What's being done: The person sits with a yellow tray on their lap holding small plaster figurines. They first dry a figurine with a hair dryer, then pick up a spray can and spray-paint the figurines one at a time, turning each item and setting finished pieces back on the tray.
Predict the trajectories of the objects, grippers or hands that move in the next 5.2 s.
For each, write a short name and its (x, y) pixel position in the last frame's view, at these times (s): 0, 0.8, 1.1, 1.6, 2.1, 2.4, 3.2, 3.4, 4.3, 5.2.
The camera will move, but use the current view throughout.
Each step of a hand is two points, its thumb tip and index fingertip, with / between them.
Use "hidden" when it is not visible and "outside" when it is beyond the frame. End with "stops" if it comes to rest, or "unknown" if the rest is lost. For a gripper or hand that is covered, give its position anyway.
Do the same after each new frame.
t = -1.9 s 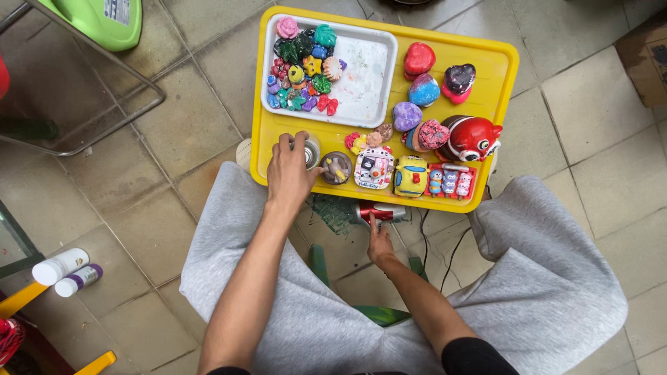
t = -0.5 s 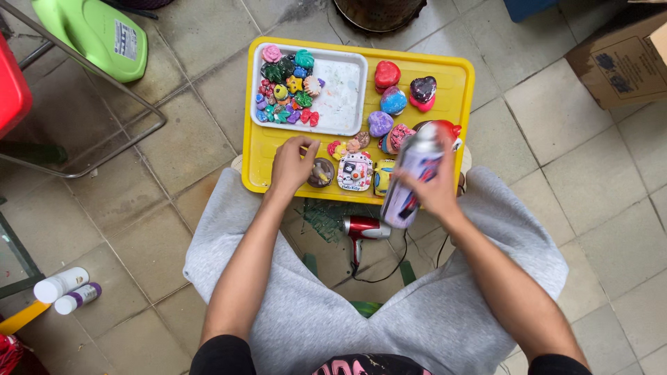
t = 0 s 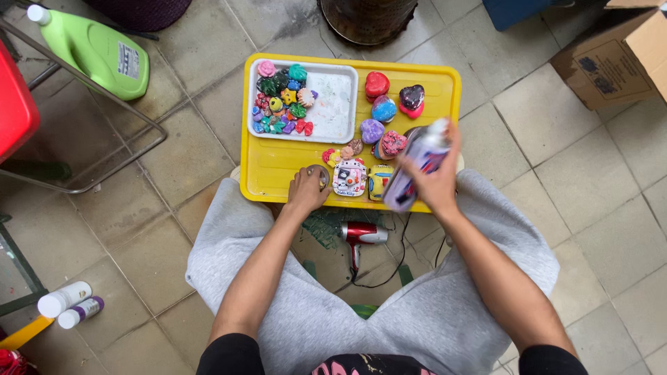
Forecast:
spray can: (418, 167) (421, 165) (412, 165) (467, 152) (480, 162) (482, 163) (477, 152) (476, 153) (462, 149) (471, 144)
large red animal figurine: (424, 135) (424, 135) (424, 135) (424, 135) (438, 140) (468, 93) (452, 72) (449, 74) (444, 79) (444, 79)
left hand: (331, 187)/(321, 166) (322, 193)/(320, 158) (328, 196)/(316, 157) (395, 166)/(376, 133) (428, 169)/(438, 122) (459, 124)/(459, 71) (444, 99)/(453, 46) (441, 97)/(452, 48) (405, 124)/(404, 76) (400, 104)/(401, 74)
right hand: (399, 160)/(449, 118) (421, 151)/(425, 145) (408, 150)/(411, 144) (453, 139)/(477, 127) (458, 160)/(492, 134) (459, 159)/(494, 135) (454, 150)/(490, 127) (452, 153)/(487, 128) (437, 157)/(469, 127) (443, 149)/(476, 123)

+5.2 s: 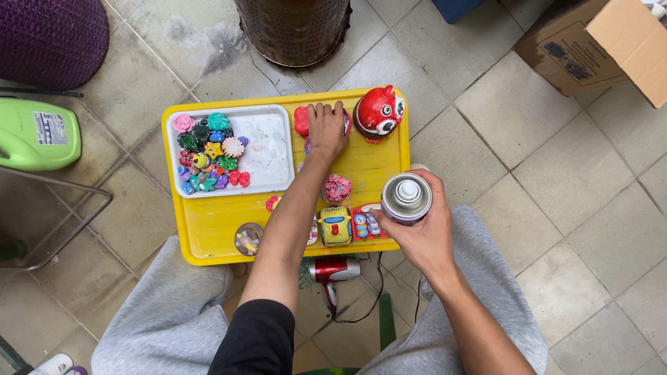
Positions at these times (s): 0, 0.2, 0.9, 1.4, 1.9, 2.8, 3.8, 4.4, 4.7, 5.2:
spray can: (405, 202) (402, 205) (407, 196) (413, 194) (411, 199) (401, 199) (414, 195) (419, 200) (425, 200) (437, 202)
black and pink heart figurine: (345, 123) (341, 112) (334, 113) stops
pink speckled-top figurine: (336, 187) (336, 187) (336, 187) (336, 187) (337, 190) (338, 187) (341, 139) stops
blue-topped figurine: hidden hidden (322, 144) (306, 143) (301, 142) stops
red box figurine with three characters: (366, 223) (366, 223) (366, 223) (366, 223) (366, 223) (366, 223) (366, 223) (366, 223) (366, 223) (382, 222)
left hand: (346, 135)/(340, 102) (348, 126)/(341, 79) (335, 152)/(311, 95) (324, 149)/(293, 106) (333, 208)/(353, 166) (337, 201)/(348, 169) (341, 174)/(317, 126) (326, 176)/(293, 132) (327, 180)/(295, 137) (380, 235)/(392, 193)
right hand: (374, 212)/(408, 175) (385, 202)/(409, 173) (384, 193)/(418, 169) (392, 186)/(425, 163) (388, 197)/(422, 167) (371, 206)/(408, 168) (383, 197)/(422, 162) (395, 197)/(433, 167) (398, 202)/(436, 171) (406, 203)/(446, 171)

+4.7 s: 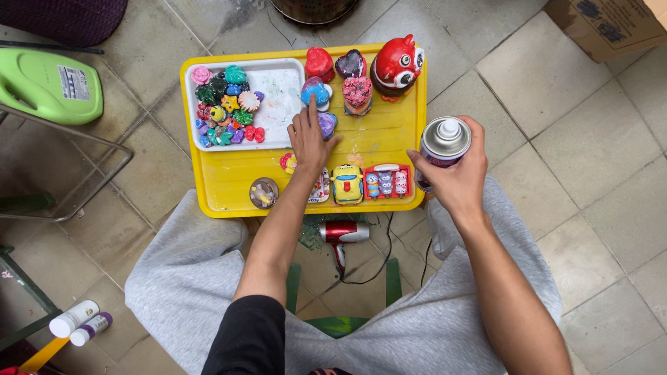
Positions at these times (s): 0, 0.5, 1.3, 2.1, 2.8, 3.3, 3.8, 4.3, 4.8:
spray can: (441, 150) (452, 151) (450, 153) (443, 154) (433, 161) (442, 162) (425, 163) (423, 165) (420, 167)
red box figurine with three characters: (387, 182) (395, 183) (398, 134) (394, 124) stops
yellow car figurine: (347, 184) (347, 184) (347, 184) (347, 184) (375, 180) (396, 178) stops
left hand: (340, 139)/(310, 92) (391, 198)/(406, 154) (398, 159)/(396, 112) (404, 155)/(399, 116) (375, 198)/(387, 156) (365, 160)/(351, 142) (326, 150)/(311, 139) (330, 153)/(313, 140) (317, 152)/(297, 139)
right hand: (412, 153)/(454, 119) (421, 153)/(465, 119) (420, 157)/(463, 120) (411, 161)/(452, 121) (409, 172)/(442, 133) (418, 176)/(451, 136) (404, 179)/(432, 136) (404, 183)/(430, 139) (402, 184)/(427, 140)

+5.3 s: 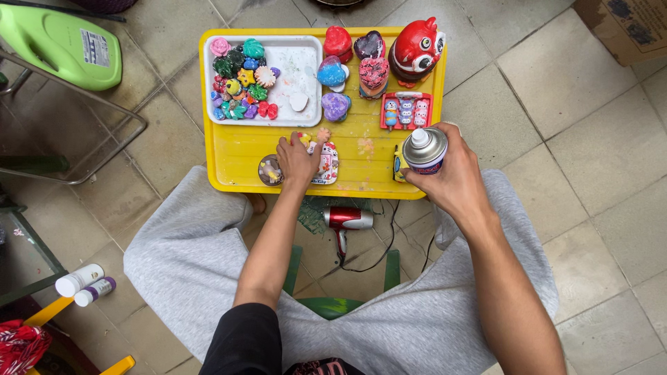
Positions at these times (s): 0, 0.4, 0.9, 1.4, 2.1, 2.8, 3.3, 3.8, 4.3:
spray can: (423, 154) (425, 155) (425, 154) (422, 154) (417, 153) (409, 154) (429, 155) (416, 153) (355, 166)
round brown and yellow figurine: (271, 170) (271, 170) (271, 170) (271, 170) (271, 170) (287, 168) (371, 132) (367, 138) (367, 138)
Hello Kitty plaque: (325, 164) (323, 160) (367, 164) (375, 169) stops
small yellow and white figurine: (305, 139) (305, 139) (305, 139) (370, 168) (356, 164) (360, 107) stops
small red rose: (297, 141) (297, 141) (297, 141) (297, 141) (297, 141) (297, 141) (297, 141) (299, 142) (286, 154)
left hand: (324, 140)/(295, 129) (342, 169)/(294, 139) (384, 175)/(346, 152) (379, 169)/(371, 160) (367, 161)/(357, 149) (299, 182)/(282, 154) (390, 150)/(378, 111) (318, 144)/(309, 129) (294, 163)/(295, 151)
right hand: (405, 172)/(435, 127) (406, 173)/(434, 129) (405, 172)/(435, 128) (405, 174)/(433, 128) (400, 173)/(427, 127) (393, 174)/(418, 126) (402, 163)/(432, 121) (397, 142)/(428, 120) (336, 165)/(360, 129)

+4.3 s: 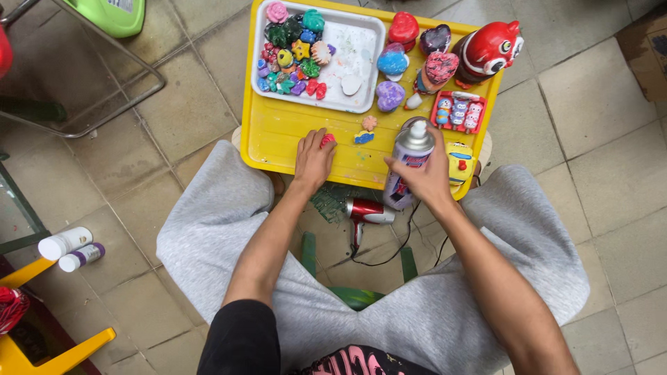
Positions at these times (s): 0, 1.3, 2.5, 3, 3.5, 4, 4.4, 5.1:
spray can: (409, 164) (356, 183) (350, 188) (353, 188) (351, 189) (352, 190) (344, 187) (340, 183)
left hand: (333, 151)/(336, 139) (258, 121)/(244, 96) (262, 128)/(245, 102) (264, 128)/(246, 102) (267, 128)/(249, 102) (284, 140)/(277, 111) (281, 149)/(284, 119) (282, 148)/(288, 118)
right hand: (390, 160)/(418, 127) (338, 182)/(348, 148) (333, 185)/(341, 155) (336, 183)/(346, 154) (336, 187)/(342, 157) (336, 185)/(345, 154) (330, 184)/(336, 155) (329, 187)/(328, 157)

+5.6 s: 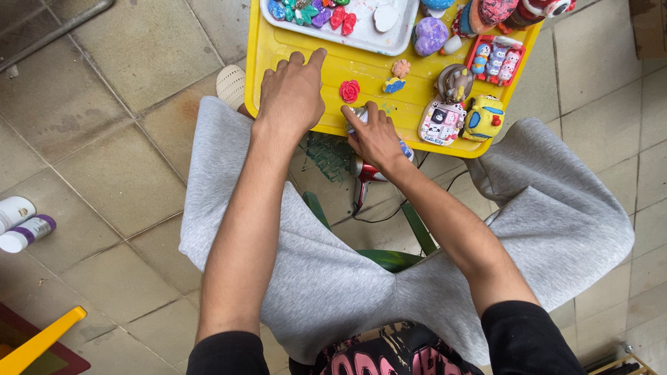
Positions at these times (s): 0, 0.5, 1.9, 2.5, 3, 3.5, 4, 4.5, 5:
spray can: (375, 134) (379, 132) (383, 134) (370, 142) (383, 140) (373, 144) (376, 155) (361, 150) (358, 158)
right hand: (348, 136)/(341, 103) (349, 124)/(329, 101) (363, 119)/(381, 79) (351, 143)/(362, 107) (368, 122)/(396, 91) (355, 135)/(374, 100) (355, 147)/(374, 111) (343, 154)/(352, 123) (342, 167)/(345, 140)

